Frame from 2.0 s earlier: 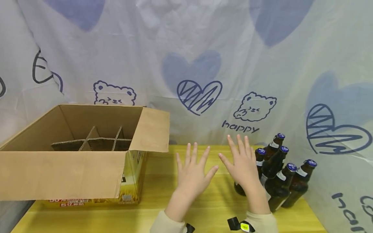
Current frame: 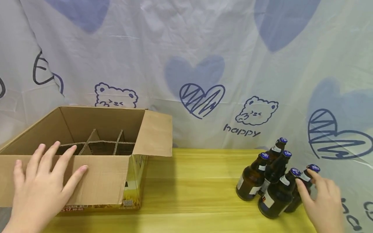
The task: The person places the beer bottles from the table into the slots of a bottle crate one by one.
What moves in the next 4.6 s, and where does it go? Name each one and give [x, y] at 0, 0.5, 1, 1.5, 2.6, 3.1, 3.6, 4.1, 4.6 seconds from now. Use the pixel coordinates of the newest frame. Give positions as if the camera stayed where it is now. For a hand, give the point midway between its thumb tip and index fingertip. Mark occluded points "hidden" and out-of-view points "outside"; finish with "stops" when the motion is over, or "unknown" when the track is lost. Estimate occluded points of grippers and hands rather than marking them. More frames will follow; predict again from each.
brown beer bottle with blue cap: [279, 195] [279, 195] [279, 195] [277, 193] [276, 195] [276, 198] [263, 198] [240, 194] [219, 187]
left hand: [85, 154] [63, 164] [61, 165] [62, 165] [62, 165] [64, 164] [59, 164] stops
right hand: [296, 172] [290, 176] [287, 178] [280, 178] [271, 180] [272, 186] [262, 184] [240, 178] [218, 173]

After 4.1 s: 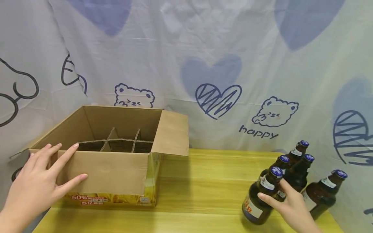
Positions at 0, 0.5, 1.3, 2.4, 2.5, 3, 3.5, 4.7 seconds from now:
brown beer bottle with blue cap: [262, 197] [240, 189] [218, 169] [195, 122] [189, 117] [154, 109] [126, 109] [95, 98]
right hand: [257, 181] [235, 174] [209, 156] [187, 107] [181, 103] [149, 94] [122, 95] [89, 86]

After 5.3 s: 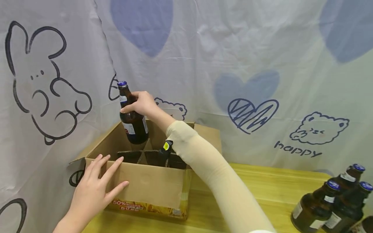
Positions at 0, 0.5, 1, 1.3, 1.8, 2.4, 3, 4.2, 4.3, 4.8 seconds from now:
brown beer bottle with blue cap: [132, 115] [140, 123] [135, 126] [136, 134] [137, 139] [136, 145] stops
right hand: [126, 104] [134, 114] [133, 117] [134, 129] [134, 135] [136, 129] [138, 108] [205, 121] [218, 124] [296, 143]

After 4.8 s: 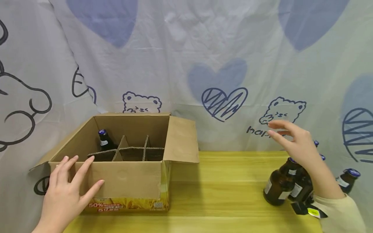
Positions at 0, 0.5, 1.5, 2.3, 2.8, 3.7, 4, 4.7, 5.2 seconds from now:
brown beer bottle with blue cap: [281, 183] [281, 183] [280, 180] [275, 175] [271, 166] [256, 147] [254, 140] [246, 116] [222, 104]
right hand: [262, 128] [291, 150] [277, 169] [273, 166] [270, 158] [252, 135] [251, 125] [242, 104] [215, 91]

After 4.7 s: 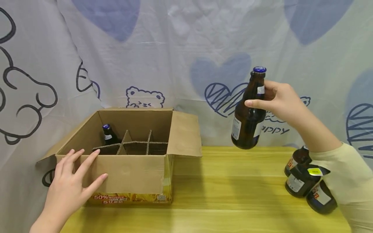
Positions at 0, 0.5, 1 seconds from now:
brown beer bottle with blue cap: [249, 111] [224, 99] [197, 95]
right hand: [245, 100] [218, 87] [195, 83]

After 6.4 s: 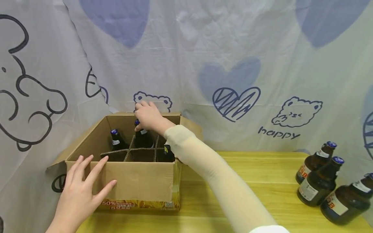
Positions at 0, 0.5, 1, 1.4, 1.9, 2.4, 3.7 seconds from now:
right hand: [138, 125] [132, 116] [134, 101] [151, 102] [181, 116] [230, 132] [335, 153]

